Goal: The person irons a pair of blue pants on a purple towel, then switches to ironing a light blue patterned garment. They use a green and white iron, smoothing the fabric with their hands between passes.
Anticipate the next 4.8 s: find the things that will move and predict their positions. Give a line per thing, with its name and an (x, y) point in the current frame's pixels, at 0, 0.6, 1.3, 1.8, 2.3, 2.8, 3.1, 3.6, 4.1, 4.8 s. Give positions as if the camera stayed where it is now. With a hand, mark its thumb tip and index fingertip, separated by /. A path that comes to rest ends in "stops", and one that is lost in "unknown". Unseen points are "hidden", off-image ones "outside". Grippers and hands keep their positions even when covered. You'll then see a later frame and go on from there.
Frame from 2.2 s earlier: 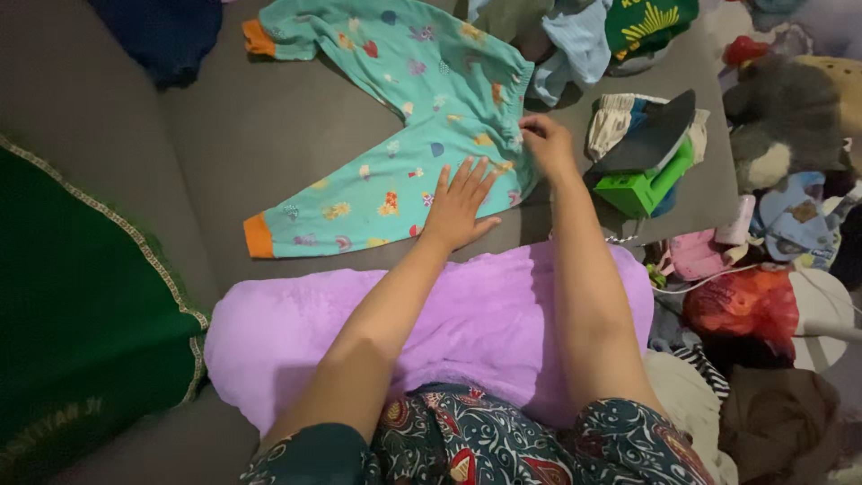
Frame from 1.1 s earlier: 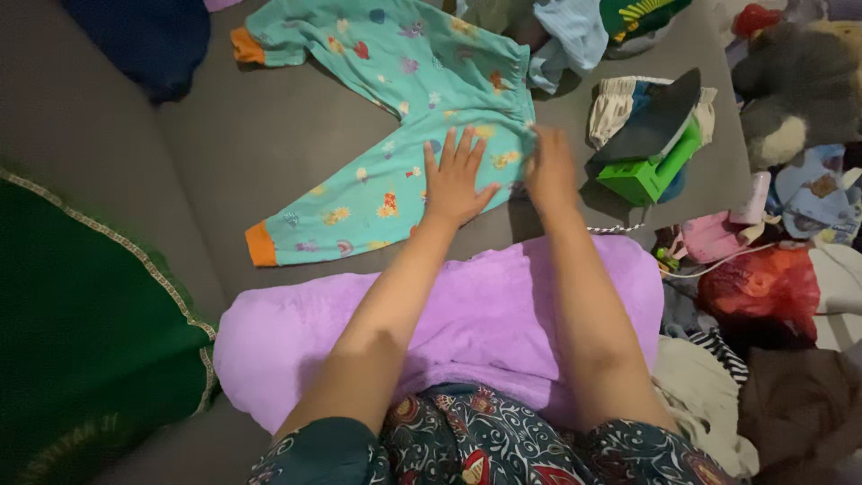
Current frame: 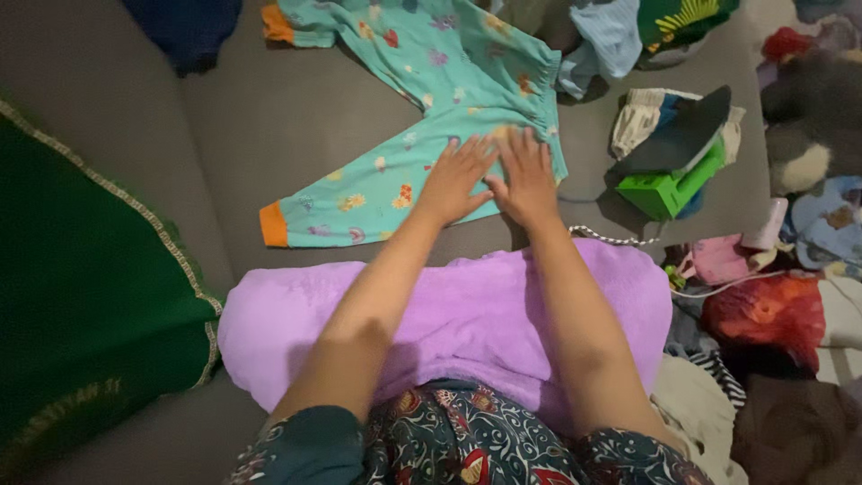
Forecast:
teal patterned pants with orange cuffs: (451, 115) (453, 119) (454, 119) (452, 123) (465, 125) (456, 130) (449, 135) (447, 137) (452, 136) (456, 132)
left hand: (487, 188)/(489, 149) (425, 103)/(420, 112) (425, 108)/(420, 103) (363, 156)/(354, 136) (297, 214)/(292, 213) (306, 209)/(310, 215) (314, 233)/(311, 217) (310, 231)/(306, 214) (288, 217)/(292, 208) (300, 203)/(297, 203)
right hand: (487, 178)/(497, 137) (485, 181)/(502, 136) (486, 181)/(501, 138) (475, 187)/(484, 143) (354, 236)/(352, 184) (332, 254)/(319, 215) (335, 248)/(321, 217) stops

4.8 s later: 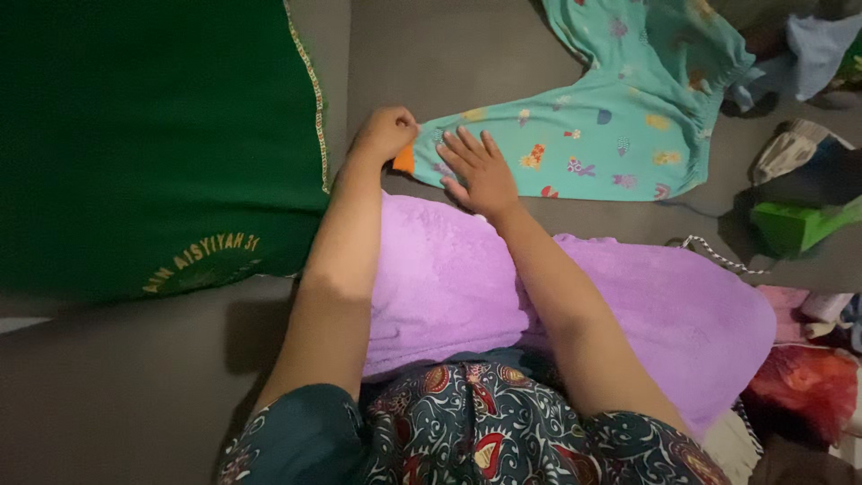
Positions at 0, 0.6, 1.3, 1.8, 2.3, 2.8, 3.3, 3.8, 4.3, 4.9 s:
teal patterned pants with orange cuffs: (609, 93) (613, 93) (595, 105) (587, 104) (608, 90) (594, 99) (610, 104) (618, 109) (614, 99) (608, 101)
left hand: (416, 127)/(410, 126) (413, 123)/(409, 122) (532, 188)/(556, 144) (537, 191)/(563, 135) (523, 192)/(542, 126) (407, 188)/(407, 121) (410, 166)/(401, 174) (408, 162)/(402, 170) (406, 156)/(402, 162) (621, 220)/(635, 176)
right hand: (444, 179)/(439, 146) (480, 164)/(493, 123) (587, 71)/(584, 68) (585, 65)/(583, 56) (528, 158)/(538, 117) (504, 182)/(525, 130) (428, 210)/(425, 155) (437, 201)/(415, 170) (593, 199)/(628, 157) outside

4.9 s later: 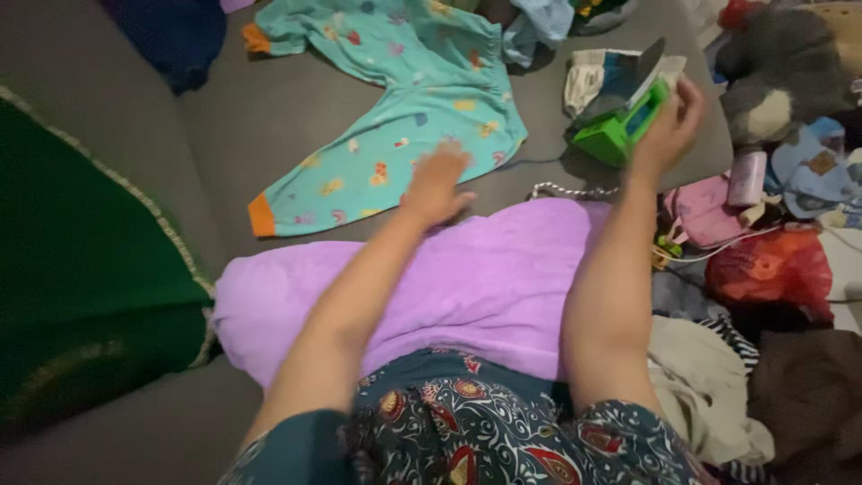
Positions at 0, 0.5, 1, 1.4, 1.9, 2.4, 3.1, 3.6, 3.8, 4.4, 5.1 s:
green and white iron: (625, 115) (616, 121) (415, 170) (336, 207) (320, 225) (317, 222) (307, 204) (307, 204) (309, 200) (306, 193) (306, 202)
left hand: (468, 198)/(460, 157) (475, 207)/(473, 178) (262, 211)/(241, 208) (276, 222)/(275, 228) (276, 232)/(275, 237) (270, 234)/(270, 237) (265, 214)/(253, 209) (265, 183)/(266, 183) (260, 181)/(261, 183) (258, 186)/(260, 188) (262, 201)/(263, 206)
right hand: (658, 103)/(667, 90) (629, 112)/(654, 96) (436, 183)/(442, 158) (337, 221)/(347, 195) (316, 235)/(326, 209) (312, 229)/(331, 206) (303, 213)/(321, 194) (300, 212)/(321, 195) (302, 209)/(323, 191) (299, 201)/(321, 185) (301, 209)/(320, 194)

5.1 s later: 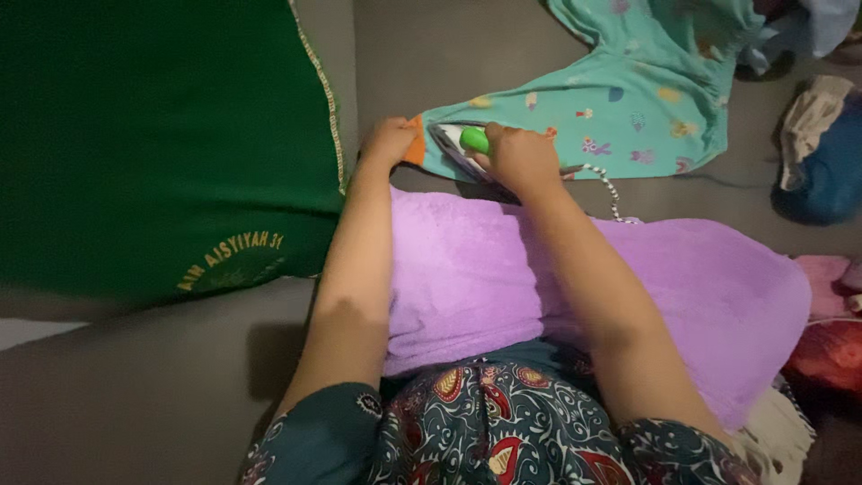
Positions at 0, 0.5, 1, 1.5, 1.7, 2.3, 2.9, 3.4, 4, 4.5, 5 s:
teal patterned pants with orange cuffs: (618, 73) (620, 75) (619, 76) (617, 72) (613, 69) (614, 65) (617, 64) (624, 53) (612, 58) (619, 58) (628, 62)
green and white iron: (481, 145) (478, 140) (477, 156) (496, 156) (544, 136) (507, 140) (488, 128) (586, 128) (580, 135) stops
left hand: (414, 130)/(410, 135) (412, 134)/(409, 132) (412, 133)/(408, 131) (409, 130)/(404, 129) (403, 130)/(400, 127) (418, 110)/(417, 111) (413, 107)/(410, 109) (446, 96)/(436, 88) (580, 42)/(576, 32) (572, 49)/(573, 40) (511, 79)/(504, 70)
right hand: (472, 152)/(494, 141) (469, 149)/(491, 137) (469, 165)/(487, 148) (490, 166)/(512, 154) (529, 142)/(553, 134) (497, 150)/(519, 136) (480, 134)/(501, 121) (579, 134)/(603, 124) (573, 141)/(598, 132) (573, 138)/(603, 129) (570, 139)/(595, 126)

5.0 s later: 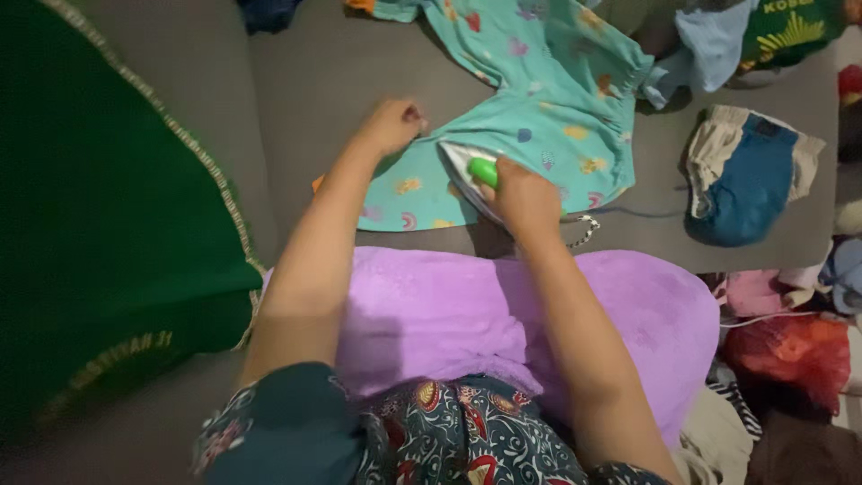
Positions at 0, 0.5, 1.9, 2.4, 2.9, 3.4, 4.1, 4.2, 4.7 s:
green and white iron: (489, 178) (443, 177) (520, 174) (542, 170) (539, 172) (547, 167) (552, 144) (569, 147) (590, 152)
left hand: (426, 124)/(419, 116) (373, 156)/(373, 153) (467, 185)/(472, 143) (483, 140)/(484, 113) (505, 99)/(501, 86) (505, 87)/(502, 78) (506, 83)/(500, 82) (506, 83)/(499, 81) (531, 136)/(540, 108)
right hand: (479, 183)/(502, 170) (435, 187)/(457, 171) (514, 174)/(540, 172) (530, 169)/(557, 170) (526, 171)/(555, 173) (535, 167)/(561, 170) (543, 142)/(573, 146) (556, 146)/(585, 152) (582, 149)/(608, 159)

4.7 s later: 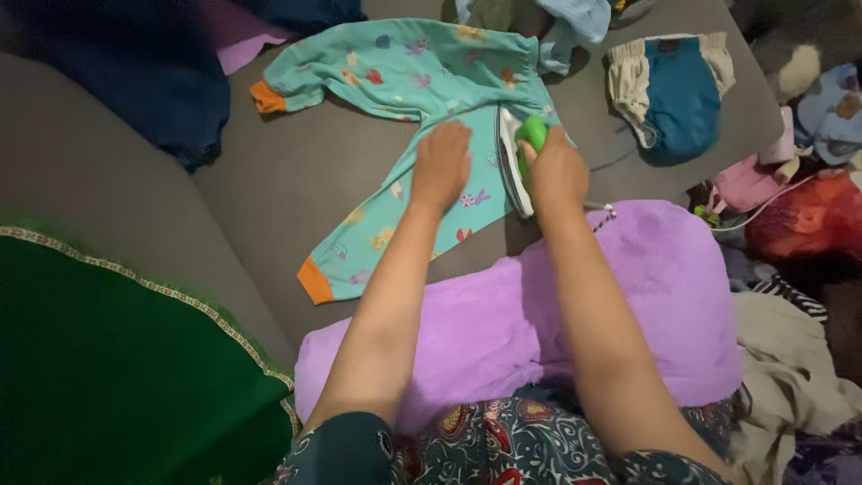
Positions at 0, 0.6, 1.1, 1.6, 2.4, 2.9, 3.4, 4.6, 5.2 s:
teal patterned pants with orange cuffs: (450, 116) (452, 119) (452, 119) (452, 119) (472, 121) (478, 116) (475, 108) (452, 111) (459, 118)
green and white iron: (531, 144) (542, 140) (539, 145) (471, 223) (411, 252) (385, 281) (387, 290) (468, 178) (471, 186)
left hand: (470, 155)/(465, 126) (487, 177)/(477, 132) (478, 199)/(468, 153) (338, 287)/(298, 250) (326, 281)/(302, 273) (321, 269)/(314, 270) (327, 265)/(319, 261) (413, 225)/(397, 203) (399, 201)/(384, 185)
right hand: (521, 146)/(551, 142) (534, 140)/(563, 138) (527, 147)/(555, 137) (463, 240)/(476, 212) (404, 269)/(415, 245) (385, 298)/(393, 267) (387, 311)/(394, 282) (457, 187)/(482, 171) (457, 195)/(483, 181)

